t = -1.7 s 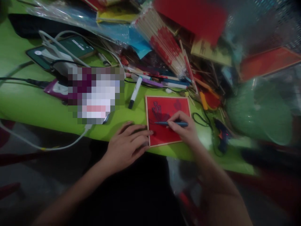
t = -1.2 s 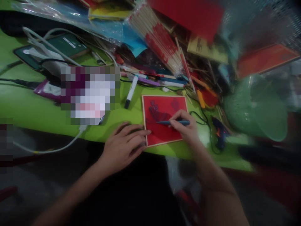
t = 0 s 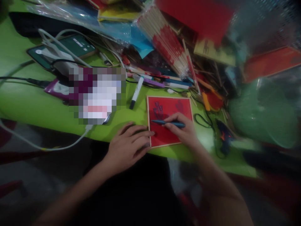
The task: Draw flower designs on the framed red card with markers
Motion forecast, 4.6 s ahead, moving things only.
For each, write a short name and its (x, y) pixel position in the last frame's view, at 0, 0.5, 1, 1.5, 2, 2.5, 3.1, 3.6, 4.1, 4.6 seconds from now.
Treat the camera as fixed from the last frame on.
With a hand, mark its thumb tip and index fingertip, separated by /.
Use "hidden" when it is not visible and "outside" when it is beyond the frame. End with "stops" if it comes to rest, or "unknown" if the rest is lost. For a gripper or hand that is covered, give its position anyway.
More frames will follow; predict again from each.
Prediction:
blue marker pen: (168, 123) (168, 123) (170, 124) (177, 125) (178, 125) (173, 125) (168, 123) (170, 125) (174, 125) (178, 125)
right hand: (165, 124)/(165, 122) (163, 124)/(164, 123) (167, 123)/(168, 125) (173, 123)/(174, 125) (174, 123)/(176, 125) (169, 123)/(170, 125) (163, 125)/(164, 122) (166, 124)/(167, 125) (171, 123)/(173, 125) (175, 122)/(176, 125)

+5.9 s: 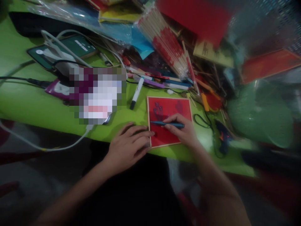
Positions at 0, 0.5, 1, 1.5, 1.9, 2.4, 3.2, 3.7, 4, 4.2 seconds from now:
blue marker pen: (168, 124) (170, 126) (170, 125) (170, 125) (173, 126) (204, 116) (220, 117) (218, 114) (213, 114) (211, 115)
left hand: (149, 144)/(148, 144) (150, 144)/(148, 144) (150, 144)/(149, 143) (150, 144)/(149, 143) (149, 144)/(148, 144) (145, 144)/(146, 144) (147, 95)/(149, 92) (148, 123)/(148, 108) (146, 133)/(148, 118) (145, 134)/(148, 118)
right hand: (164, 125)/(164, 123) (166, 125)/(167, 126) (166, 124)/(167, 125) (166, 125)/(167, 125) (170, 125)/(172, 126) (208, 113)/(202, 113) (224, 116)/(219, 113) (224, 112)/(219, 110) (217, 112)/(212, 108) (214, 114)/(211, 110)

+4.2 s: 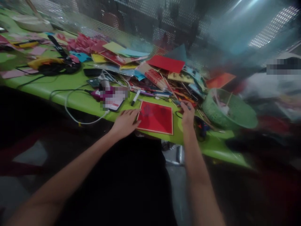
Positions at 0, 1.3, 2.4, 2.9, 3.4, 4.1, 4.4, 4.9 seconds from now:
blue marker pen: (181, 105) (177, 105) (176, 108) stops
left hand: (139, 119)/(141, 110) (178, 145)/(182, 136) (171, 141)/(180, 134) stops
right hand: (181, 103)/(181, 103) (173, 105)/(174, 105) (173, 106)/(176, 109) stops

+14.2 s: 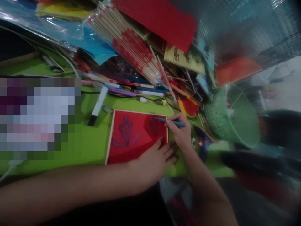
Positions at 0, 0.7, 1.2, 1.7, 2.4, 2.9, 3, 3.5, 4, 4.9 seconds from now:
right hand: (166, 119)/(169, 121) (165, 119)/(169, 120) (165, 120)/(169, 122) (165, 120)/(168, 122) (165, 124)/(168, 125) (163, 126)/(166, 126) (163, 126)/(165, 126) (163, 125)/(166, 126) stops

